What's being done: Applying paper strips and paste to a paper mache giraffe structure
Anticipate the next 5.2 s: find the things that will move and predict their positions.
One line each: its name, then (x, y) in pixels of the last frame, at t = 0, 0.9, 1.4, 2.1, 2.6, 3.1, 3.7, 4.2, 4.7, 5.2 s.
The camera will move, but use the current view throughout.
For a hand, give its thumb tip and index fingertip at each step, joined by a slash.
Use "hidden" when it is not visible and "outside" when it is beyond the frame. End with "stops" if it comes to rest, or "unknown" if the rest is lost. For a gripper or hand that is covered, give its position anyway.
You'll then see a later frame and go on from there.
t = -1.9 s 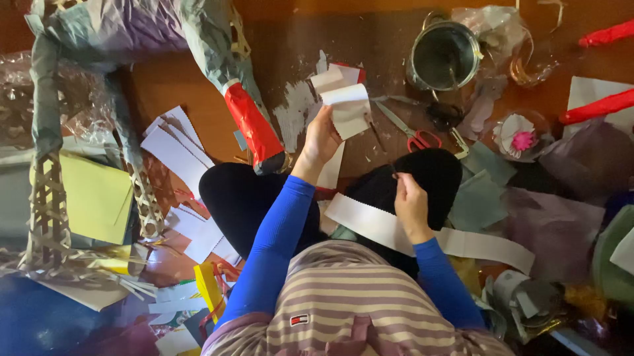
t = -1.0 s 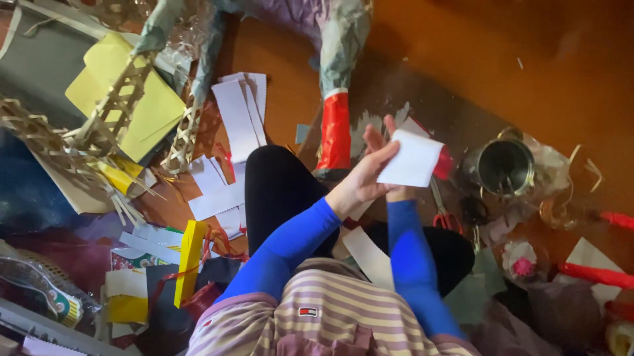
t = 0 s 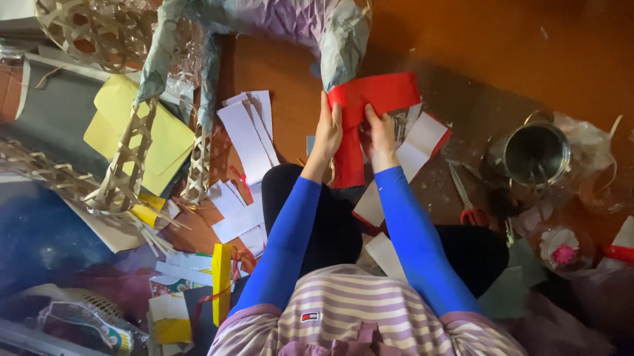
paper mache giraffe on a bamboo frame: (267, 20) (267, 20) (267, 20) (267, 20) (267, 20) (267, 20) (274, 11) (270, 13) (272, 15) (348, 39)
short red paper strip with white back: (372, 95) (359, 102) (349, 103) (310, 86) (340, 68) (343, 86) (333, 79) (333, 79) (340, 74) (403, 55)
left hand: (337, 102)/(322, 89) (362, 114)/(339, 100) (364, 129)/(344, 99) (297, 86)/(264, 70) (356, 84)/(344, 55) (349, 80)/(360, 62) (352, 124)/(317, 100) (357, 152)/(328, 123) (196, 176)/(197, 172) (168, 154)/(145, 142)
right hand: (364, 102)/(365, 105) (387, 114)/(381, 111) (328, 107)/(347, 84) (317, 114)/(342, 84) (350, 92)/(358, 75) (354, 73)/(351, 82) (366, 67)/(378, 57) (344, 39)/(372, 45) (369, 149)/(330, 156) (501, 96)/(473, 81)

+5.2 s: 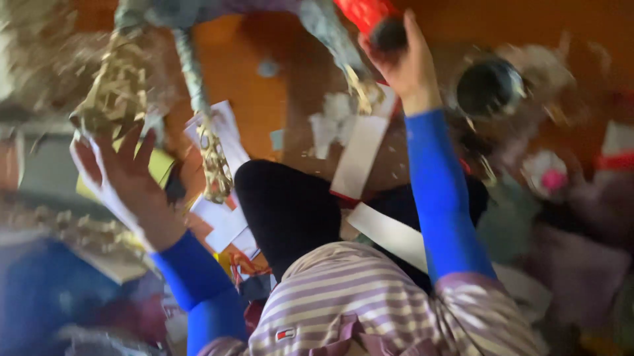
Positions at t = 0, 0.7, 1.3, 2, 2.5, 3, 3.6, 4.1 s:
paper mache giraffe on a bamboo frame: (243, 10) outside outside outside (238, 114) stops
short red paper strip with white back: (321, 22) outside outside outside hidden hidden hidden hidden
dark gray paper sheet: hidden hidden (582, 234) (618, 250) (559, 198) (373, 196) (416, 164) (336, 187)
dark gray paper sheet: hidden hidden hidden hidden (565, 195) (378, 189) (333, 138) (327, 134)
left hand: (107, 143)/(90, 141) (228, 152)/(219, 140) (236, 125)/(237, 109) (252, 171)/(233, 157) (330, 213)/(320, 192) (362, 204)/(365, 198) (332, 167)/(307, 161) (306, 187)/(317, 188)
right hand: (401, 24)/(379, 21) (528, 122)/(528, 122) (552, 215)/(558, 212) (602, 238)/(596, 244) (509, 207)/(512, 215) (360, 204)/(369, 205) (409, 182)/(412, 172) (323, 242)/(321, 223)

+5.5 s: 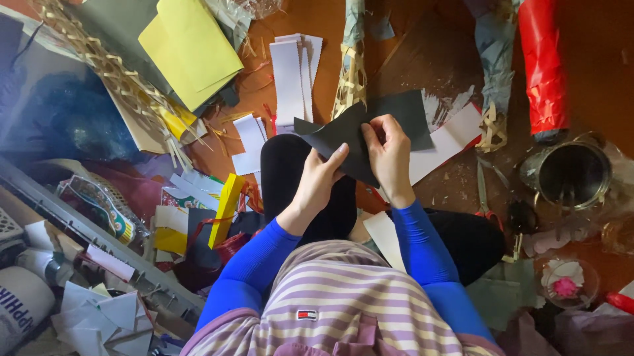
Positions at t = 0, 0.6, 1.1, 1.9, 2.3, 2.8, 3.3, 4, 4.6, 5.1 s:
paper mache giraffe on a bamboo frame: (354, 44) (354, 44) (341, 60) (336, 65) (340, 66) (339, 67) (340, 66) (346, 49) (348, 64) (373, 22)
dark gray paper sheet: (342, 138) (349, 144) (351, 153) (342, 151) (340, 148) (336, 147) (331, 147) (326, 153) stops
long red paper strip with white back: (384, 237) (384, 237) (384, 237) (384, 237) (384, 237) (384, 237) hidden hidden (392, 252) (399, 233)
left hand: (349, 143)/(341, 134) (358, 124)/(325, 100) (359, 123)/(344, 106) (358, 127)/(349, 114) (354, 128)/(347, 116) (353, 129)/(347, 114) (350, 122)/(342, 109) (333, 127)/(343, 112) (344, 129)/(342, 120) (341, 133)/(342, 122)
right hand: (366, 125)/(370, 129) (361, 120)/(365, 118) (367, 124)/(363, 120) (352, 148)/(353, 163) (357, 140)/(362, 142) (351, 145)/(373, 125) (349, 119)/(355, 118) (324, 76)/(346, 50) (391, 232)/(399, 235) (405, 210)/(410, 208)

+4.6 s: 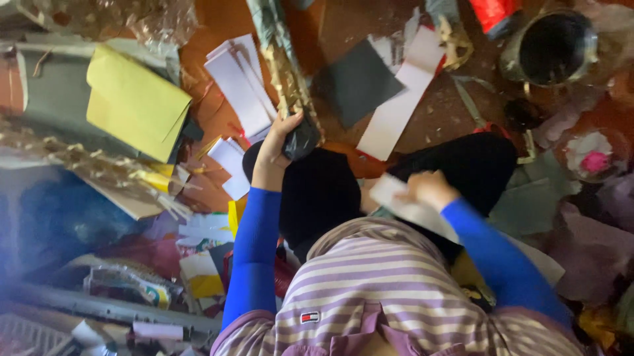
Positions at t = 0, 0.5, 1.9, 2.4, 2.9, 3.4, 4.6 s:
paper mache giraffe on a bamboo frame: (275, 49) outside (258, 7) (257, 41) (259, 31) (258, 24) (266, 28)
dark gray paper sheet: (301, 138) (302, 143) (303, 138) (309, 141) (323, 138) (331, 137) (336, 129)
red-handled scissors: (480, 121) (480, 121) (487, 111) (350, 120) (331, 115) (337, 108) (349, 100)
long red paper strip with white back: (411, 206) (411, 185) (420, 208) stops
left hand: (307, 113)/(303, 105) (307, 117)/(304, 107) (309, 109)/(302, 99) (322, 117)/(308, 96) (330, 116)/(316, 97) (343, 113)/(323, 89) (335, 110)/(322, 89)
right hand: (402, 187)/(410, 187) (404, 161)/(408, 157) (498, 125)/(502, 111) (373, 132)/(361, 112) (343, 140)/(340, 108) (346, 131)/(352, 99) (352, 121)/(369, 86)

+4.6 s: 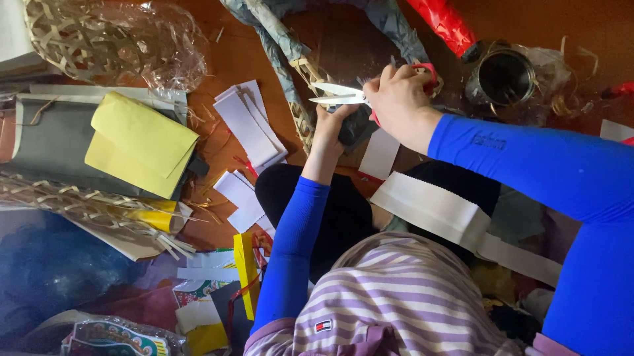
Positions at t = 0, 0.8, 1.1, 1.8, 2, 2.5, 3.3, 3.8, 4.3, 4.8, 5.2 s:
paper mache giraffe on a bamboo frame: (292, 40) (286, 44) (301, 13) outside outside outside (315, 0) (286, 35) outside outside outside
dark gray paper sheet: (353, 125) (340, 123) (329, 127) (334, 138) (333, 146) (338, 142) (333, 141) (326, 137) (320, 141) (324, 138) (328, 136)
red-handled scissors: (365, 96) (439, 74) (506, 155) (389, 137) (367, 131) (353, 123) (385, 110) (513, 145) (464, 104) stops
long red paper strip with white back: (431, 211) (431, 211) (431, 211) (431, 211) (431, 211) (431, 211) (431, 211) (431, 211) (431, 211) (432, 176) (503, 91)
left hand: (354, 104)/(336, 94) (325, 95)/(333, 93) (308, 103)/(322, 102) (344, 114)/(317, 106) (343, 125)/(319, 111) (347, 120)/(325, 108) (340, 121)/(313, 113) (325, 124)/(325, 109) (320, 131)/(318, 112) (322, 127)/(323, 112) (326, 120)/(329, 109)
right hand: (369, 113)/(383, 80) (436, 90)/(452, 86) (494, 164)/(503, 168) (413, 121)/(378, 161) (373, 105)/(363, 154) (353, 103)/(351, 142) (386, 123)/(384, 132) (510, 153)/(509, 147) (432, 141)/(437, 141) (428, 153)/(421, 160) (504, 84)/(509, 80)

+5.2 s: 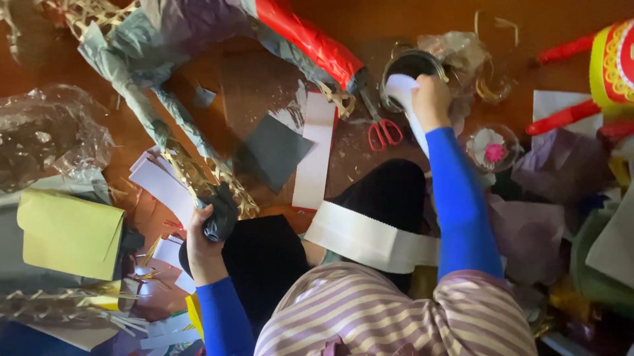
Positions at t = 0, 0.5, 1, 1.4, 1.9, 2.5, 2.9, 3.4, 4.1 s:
paper mache giraffe on a bamboo frame: (178, 35) (160, 30) (177, 46) (172, 135) stops
long red paper strip with white back: (408, 104) (354, 125) (268, 158) (214, 229) (192, 215) (223, 192) (238, 180) (233, 184) (227, 190)
left hand: (210, 202)/(216, 183) (217, 205)/(210, 186) (215, 192)/(206, 180) (170, 202)/(178, 193) (198, 210)/(204, 213) (195, 213)/(202, 219) (220, 214)/(219, 219) (209, 196)/(212, 189) (222, 234)/(204, 226)
right hand: (412, 92)/(416, 87) (381, 90)/(384, 88) (285, 154)/(273, 139) (209, 214)/(185, 201) (217, 219)/(188, 202) (246, 176)/(256, 180) (250, 181)/(254, 177) (239, 187)/(250, 179) (246, 182)/(248, 168)

